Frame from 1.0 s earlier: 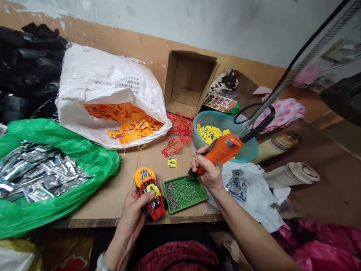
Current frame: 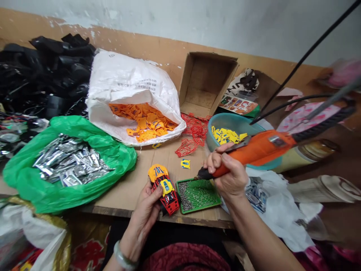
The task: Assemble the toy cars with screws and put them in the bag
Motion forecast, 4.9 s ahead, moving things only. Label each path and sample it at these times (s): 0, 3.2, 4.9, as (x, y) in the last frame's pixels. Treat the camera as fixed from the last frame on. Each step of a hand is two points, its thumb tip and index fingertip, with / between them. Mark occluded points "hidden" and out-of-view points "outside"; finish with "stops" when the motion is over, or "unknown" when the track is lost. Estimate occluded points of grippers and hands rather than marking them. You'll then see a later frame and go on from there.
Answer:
orange and red toy car: (164, 188) (148, 195) hidden
orange electric screwdriver: (254, 151) (222, 108) (222, 108)
left hand: (163, 184)/(162, 176) (146, 195)/(148, 184) unknown

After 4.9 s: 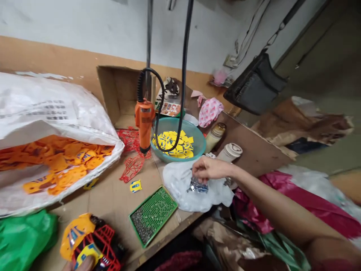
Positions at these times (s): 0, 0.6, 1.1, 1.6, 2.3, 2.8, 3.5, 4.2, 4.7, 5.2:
orange and red toy car: hidden (96, 249) (89, 256) (82, 264) (87, 255) (94, 248) (87, 254) (85, 255) (83, 257) (78, 260)
chrome side trim piece: hidden hidden (199, 178) (100, 229) (104, 226) (109, 224) (99, 234) (97, 248) (94, 249) (93, 251)
right hand: (194, 172)/(192, 174) (195, 181)/(192, 179) (195, 182)/(197, 180) (101, 231)/(107, 229) (107, 225)/(94, 234) (111, 223)/(99, 227) (109, 233)/(92, 233) (108, 246)/(90, 252) (104, 250)/(86, 255) (101, 256)/(83, 262)

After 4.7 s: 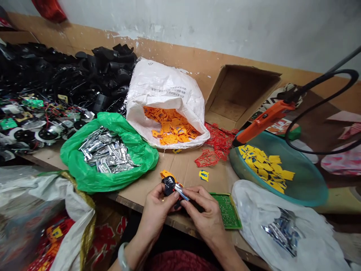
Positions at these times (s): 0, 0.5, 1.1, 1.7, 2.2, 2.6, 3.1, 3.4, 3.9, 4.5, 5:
orange and red toy car: (175, 191) (172, 190) (176, 191) (178, 197) (183, 195) (185, 198) (179, 198) (180, 200) (184, 202) (183, 203) (188, 203)
orange electric screwdriver: (262, 123) (262, 123) (262, 123) (262, 123) (264, 139) (267, 158) (258, 164) (288, 188) (294, 197) (289, 194) (281, 173)
chrome side trim piece: (182, 193) (180, 193) (181, 193) (178, 197) (183, 193) (187, 197) (181, 197) (180, 197) (184, 200) (184, 201) (190, 201)
left hand: (182, 191)/(177, 187) (182, 193)/(178, 189) (186, 193)/(180, 188) (183, 193)/(179, 189) (188, 193)/(183, 190) (190, 195)/(186, 191) (185, 194)/(181, 190) (184, 197)/(179, 191) (190, 199)/(183, 195) (189, 199)/(183, 194) (192, 198)/(188, 194)
right hand: (185, 199)/(179, 192) (181, 201)/(176, 194) (183, 201)/(177, 197) (227, 164)/(242, 153) (239, 146)/(246, 138) (229, 157)/(224, 152) (224, 162)/(220, 158) (253, 180)/(250, 177) (259, 189)/(254, 184) (259, 187)/(254, 182) (238, 172)/(228, 164)

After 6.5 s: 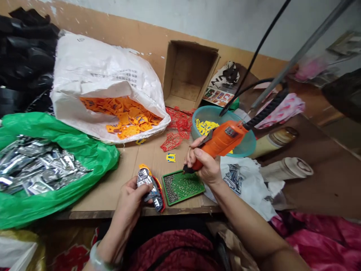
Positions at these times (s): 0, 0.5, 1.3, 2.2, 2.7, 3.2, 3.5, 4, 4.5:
orange and red toy car: (151, 189) (151, 189) (151, 189) (151, 190) (152, 190) (151, 188) (136, 180) (137, 180) (98, 220)
orange electric screwdriver: (218, 145) (224, 151) (223, 142) hidden hidden hidden (183, 126) (177, 91) (177, 91)
chrome side trim piece: (152, 187) (152, 188) (152, 187) (152, 187) (154, 186) (151, 186) (131, 182) hidden hidden
left hand: (155, 183)/(151, 180) (154, 183)/(150, 181) (153, 182)/(150, 180) (153, 181)/(152, 180) (154, 182)/(153, 180) (154, 181)/(151, 178) (133, 182)/(134, 171) (130, 185)/(135, 169) (85, 232)/(101, 204)
right hand: (193, 149)/(192, 146) (200, 155)/(199, 151) (201, 146)/(197, 143) (166, 166)/(163, 159) (166, 167)/(164, 160) (166, 167)/(163, 161) (179, 147)/(186, 133) (143, 190)/(142, 176) (82, 162)/(76, 167)

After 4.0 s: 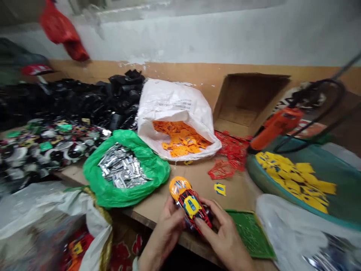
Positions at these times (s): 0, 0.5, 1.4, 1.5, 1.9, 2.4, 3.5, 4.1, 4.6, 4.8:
orange and red toy car: (190, 203) (157, 230) (139, 221) (137, 221) (145, 215) (167, 210) (177, 210) (175, 212) (176, 208) (177, 210)
chrome side trim piece: hidden hidden hidden (137, 166) (155, 192) (180, 201) (187, 198) (183, 204) (184, 205) (183, 208)
left hand: (186, 206)/(187, 190) (149, 237)/(158, 214) (131, 225)/(138, 203) (130, 225)/(136, 204) (143, 217)/(146, 203) (171, 209)/(168, 198) (182, 206)/(178, 197) (179, 207)/(177, 197) (180, 208)/(178, 192) (188, 210)/(181, 197)
right hand: (194, 216)/(193, 200) (149, 171)/(144, 174) (131, 167)/(133, 164) (134, 164)/(134, 164) (160, 190)/(157, 186) (181, 206)/(173, 200) (197, 205)/(186, 194) (187, 213)/(177, 200) (188, 214)/(180, 199) (186, 221)/(180, 201)

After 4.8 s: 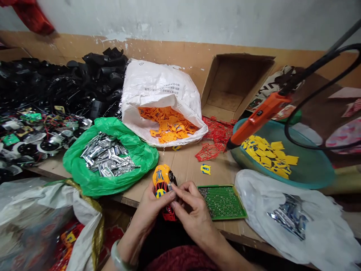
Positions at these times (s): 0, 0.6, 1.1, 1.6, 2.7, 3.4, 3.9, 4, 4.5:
orange and red toy car: (166, 192) (182, 197) (186, 195) stops
orange electric screwdriver: (257, 120) (257, 120) (305, 144) (297, 179) (297, 162) (257, 158) (259, 160) (258, 161) (285, 172)
chrome side trim piece: (171, 189) (183, 194) (187, 196) stops
left hand: (176, 191)/(170, 180) (185, 190)/(185, 187) (190, 193)/(188, 187) (191, 194)/(189, 188) (192, 192)/(189, 186) (191, 192)/(189, 183) (191, 192)/(189, 183) (192, 192)/(190, 183) (193, 193)/(190, 188)
right hand: (174, 200)/(168, 183) (235, 126)/(262, 112) (249, 149)/(250, 148) (244, 175)/(246, 171) (234, 163)/(234, 156) (215, 162)/(215, 156) (212, 165)/(213, 159) (210, 167)/(212, 161) (232, 170)/(235, 165)

